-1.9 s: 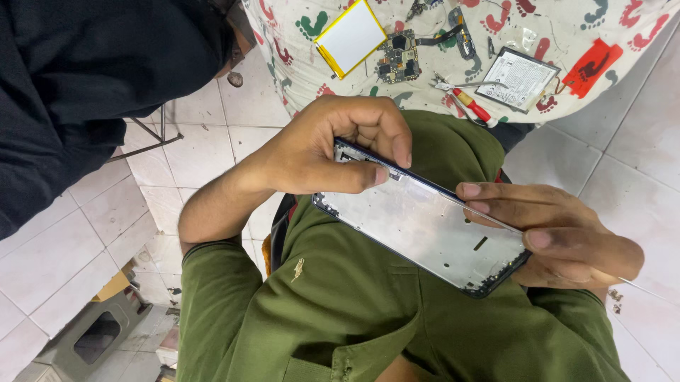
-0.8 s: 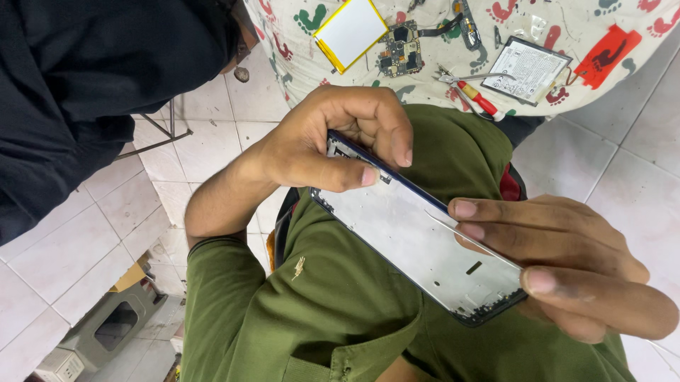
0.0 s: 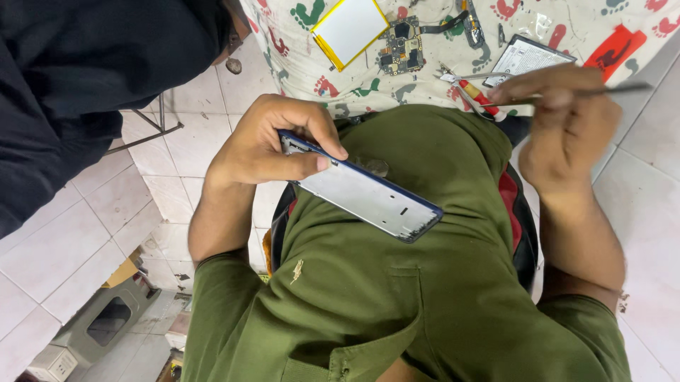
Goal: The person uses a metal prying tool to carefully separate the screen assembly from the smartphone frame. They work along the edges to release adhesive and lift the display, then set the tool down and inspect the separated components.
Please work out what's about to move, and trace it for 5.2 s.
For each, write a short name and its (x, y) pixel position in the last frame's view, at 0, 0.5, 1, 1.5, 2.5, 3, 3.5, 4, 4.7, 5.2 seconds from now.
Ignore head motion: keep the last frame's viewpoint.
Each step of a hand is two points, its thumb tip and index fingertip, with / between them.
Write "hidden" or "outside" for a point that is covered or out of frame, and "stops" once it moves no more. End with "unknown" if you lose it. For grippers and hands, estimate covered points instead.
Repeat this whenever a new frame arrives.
blue smartphone frame with silver plate: (363, 191) (361, 189) (372, 182) (373, 178) (398, 178) (399, 183) (401, 186) (395, 177) stops
thin metal prying tool: (574, 94) (436, 76) (421, 73) (414, 84) (510, 84) (516, 90) (522, 131) (492, 170) (510, 88) (500, 85)
left hand: (322, 163)/(335, 155) (325, 164)/(338, 153) (340, 158)/(354, 134) (343, 157)/(362, 116) (378, 148)/(413, 80) (384, 163)/(415, 92) (385, 165)/(414, 95) (382, 142)/(405, 87) (387, 147)/(409, 92) (383, 149)/(409, 85)
right hand: (558, 98)/(529, 88) (426, 82)/(428, 72) (422, 81)/(421, 70) (431, 79)/(417, 75) (429, 138)/(422, 126) (427, 153)/(430, 126) (426, 156)/(452, 146) (423, 158)/(435, 156) (430, 140)/(445, 118) (427, 142)/(451, 112)

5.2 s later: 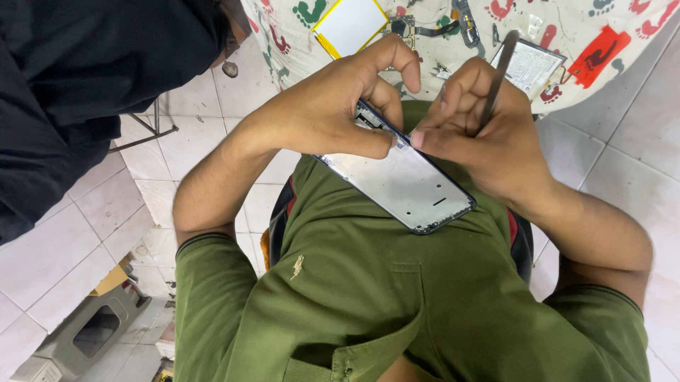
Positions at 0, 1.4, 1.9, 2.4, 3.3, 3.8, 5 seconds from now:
blue smartphone frame with silver plate: (395, 174) (383, 175) stops
thin metal prying tool: (496, 83) (542, 204) (446, 203) (439, 203) (434, 204) (433, 204) (456, 205)
left hand: (382, 146)/(408, 83) (368, 151)/(385, 134) (367, 148)/(387, 134) (366, 148)/(381, 131) (365, 148)/(384, 133) (365, 148)/(387, 132) (367, 154)/(382, 137)
right hand: (425, 139)/(449, 109) (476, 202)/(465, 162) (403, 199)/(412, 169) (398, 197)/(407, 170) (396, 195)/(407, 172) (394, 193)/(405, 171) (416, 200)/(421, 172)

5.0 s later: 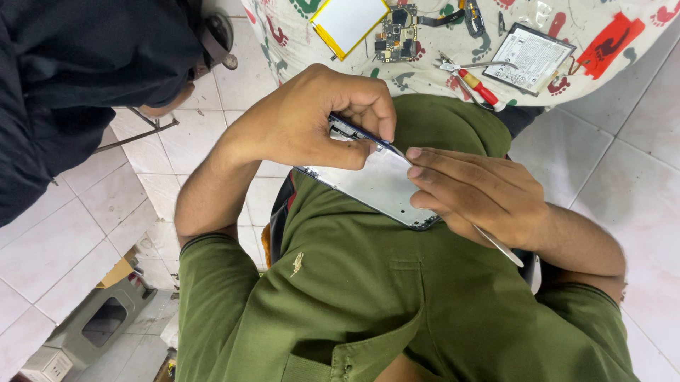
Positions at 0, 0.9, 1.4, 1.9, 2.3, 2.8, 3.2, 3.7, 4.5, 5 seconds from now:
blue smartphone frame with silver plate: (378, 176) (387, 178) (388, 180) (391, 181) (395, 180) (396, 179) (395, 180) (398, 181) (399, 179) (408, 169)
thin metal prying tool: (455, 206) (516, 150) (439, 116) (470, 147) (480, 156) (461, 146) (452, 118) (453, 108) (432, 95) (445, 92)
left hand: (365, 155)/(380, 138) (375, 155)/(378, 134) (375, 160)/(377, 122) (395, 153)/(385, 128) (397, 153)/(398, 134) (397, 148)/(385, 138) (394, 109)/(400, 101) (390, 115)/(404, 110) (405, 104)/(418, 101) (393, 147)/(390, 115)
right hand: (416, 200)/(420, 173) (471, 130)/(458, 133) (405, 149)/(406, 140) (413, 154)/(418, 136) (416, 149)/(425, 130) (421, 144)/(428, 133) (415, 151)/(420, 143) (419, 158)/(417, 149) (415, 149)/(414, 151) (424, 137)/(436, 148)

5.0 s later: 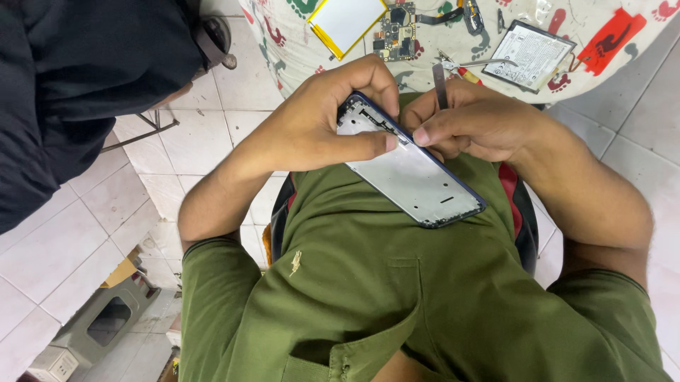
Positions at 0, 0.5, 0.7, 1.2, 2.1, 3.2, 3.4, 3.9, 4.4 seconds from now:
blue smartphone frame with silver plate: (404, 168) (404, 170) (407, 171) (416, 174) (417, 178) (392, 170) stops
thin metal prying tool: (441, 89) (444, 92) (445, 92) (452, 94) (458, 97) (475, 121) (477, 119) stops
left hand: (388, 145)/(384, 113) (394, 147)/(387, 120) (395, 147)/(380, 125) (410, 153)/(397, 123) (406, 158)/(409, 133) (386, 138)/(395, 131) stops
right hand: (420, 135)/(433, 146) (423, 140)/(429, 151) (422, 142)/(430, 152) (432, 145)/(428, 153) (434, 148)/(429, 150) (430, 160)/(417, 147) stops

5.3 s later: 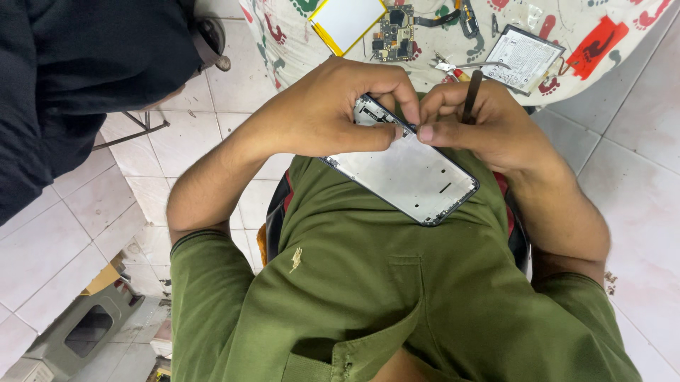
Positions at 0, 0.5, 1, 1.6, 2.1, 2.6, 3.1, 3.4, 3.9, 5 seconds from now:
blue smartphone frame with silver plate: (399, 166) (403, 166) (403, 166) (385, 175) (350, 176) (359, 175) (372, 173) (383, 171) (393, 173) (401, 175)
thin metal prying tool: (471, 98) (489, 88) (517, 83) (527, 59) (423, 60) (405, 46) (510, 53) (518, 74) (513, 101) (488, 81)
left hand: (391, 136)/(411, 117) (400, 139)/(405, 97) (397, 129)/(399, 103) (363, 143)/(366, 121) (317, 144)/(314, 126) (329, 142)/(329, 123) (347, 141)/(348, 117) (371, 141)/(373, 113) (378, 151)/(383, 118) (390, 146)/(404, 131)
right hand: (426, 136)/(424, 131) (430, 115)/(427, 108) (440, 120)/(454, 114) (445, 95)/(446, 82) (409, 71)/(418, 66) (410, 57)/(420, 59) (456, 92)/(457, 89) (446, 128)/(455, 109) (432, 142)/(441, 120) (434, 147)/(444, 94)

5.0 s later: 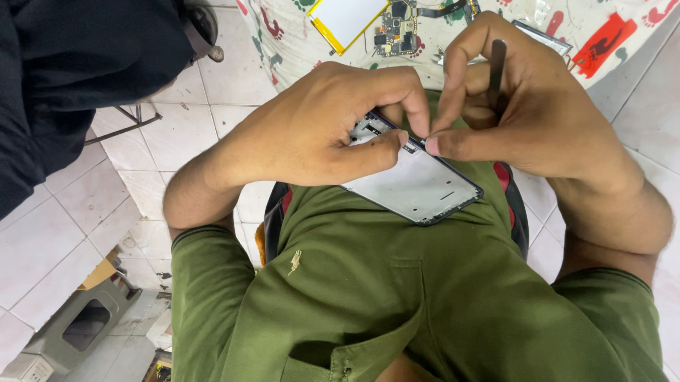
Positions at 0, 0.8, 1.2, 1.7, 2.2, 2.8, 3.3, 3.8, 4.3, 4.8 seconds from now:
blue smartphone frame with silver plate: (406, 174) (402, 172) (401, 170) (400, 170) (403, 168) (399, 166) (397, 165) (394, 165) stops
thin metal prying tool: (496, 76) (501, 75) (512, 113) (515, 153) (501, 107) (481, 85) (491, 141) (476, 166) (557, 245) (473, 203)
left hand: (395, 144)/(410, 128) (392, 143)/(408, 130) (385, 141)/(398, 127) (386, 140)/(399, 127) (391, 131)/(407, 117) (385, 127)/(404, 119) (381, 123)/(397, 116) (378, 121)/(398, 123) (374, 123)/(398, 120) (376, 129)/(396, 121)
right hand: (439, 145)/(451, 90) (445, 141)/(428, 87) (441, 153)/(435, 134) (436, 161)/(428, 137) (433, 142)/(430, 129) (425, 135)/(430, 123) (428, 150)/(422, 127) (435, 147)/(439, 138) (529, 266)/(461, 169) (415, 208)/(426, 157)

